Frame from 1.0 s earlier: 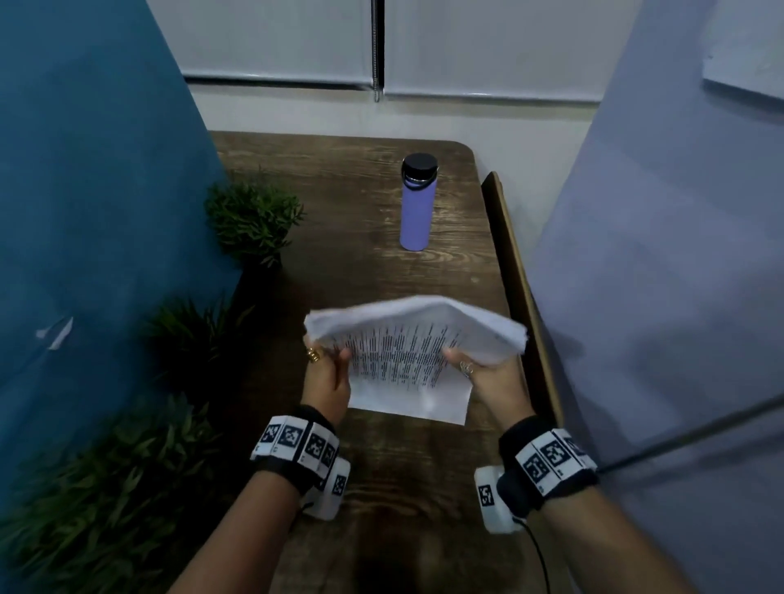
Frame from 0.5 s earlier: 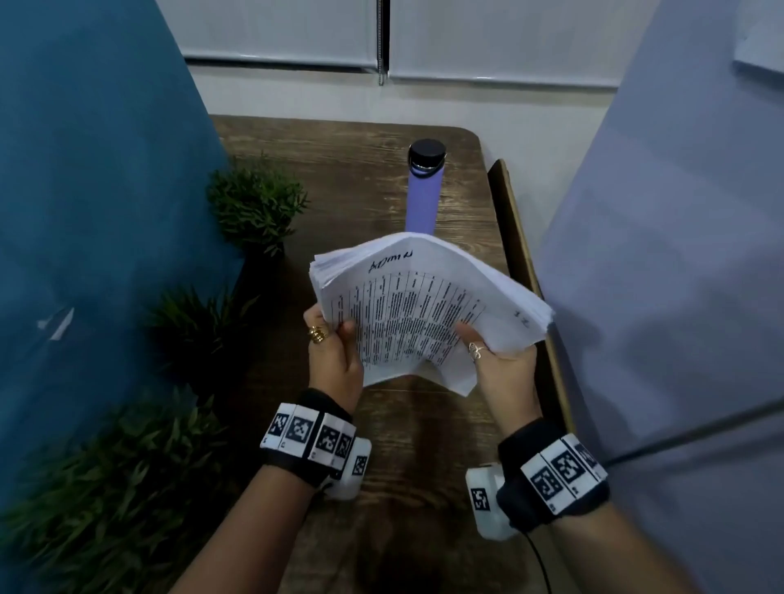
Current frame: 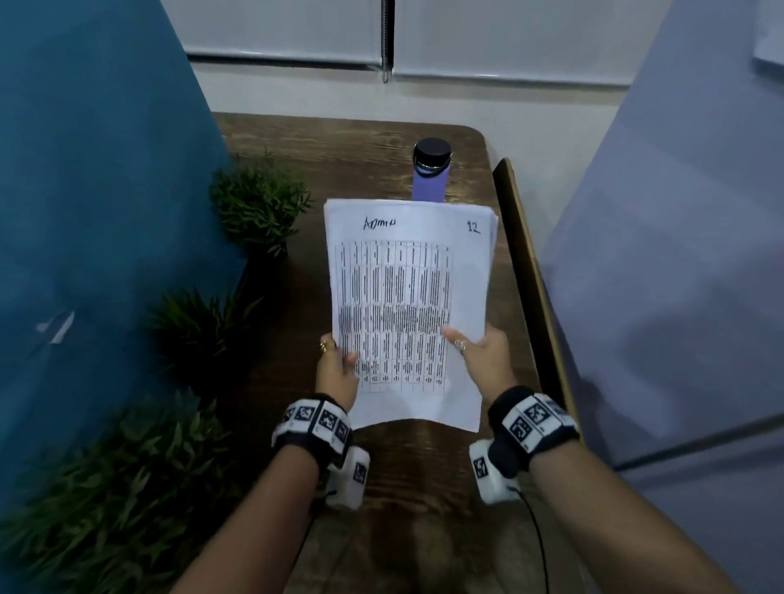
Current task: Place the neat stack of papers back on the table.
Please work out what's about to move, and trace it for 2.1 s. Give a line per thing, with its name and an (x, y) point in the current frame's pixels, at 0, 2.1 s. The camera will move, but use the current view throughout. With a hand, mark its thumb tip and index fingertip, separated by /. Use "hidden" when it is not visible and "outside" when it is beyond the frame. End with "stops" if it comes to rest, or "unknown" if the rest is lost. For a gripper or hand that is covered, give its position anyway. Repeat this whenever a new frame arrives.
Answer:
stack of printed white papers: (410, 312) (376, 335)
left hand: (350, 357)/(336, 339) (303, 398)/(294, 397)
right hand: (443, 327)/(448, 318) (414, 404)/(440, 382)

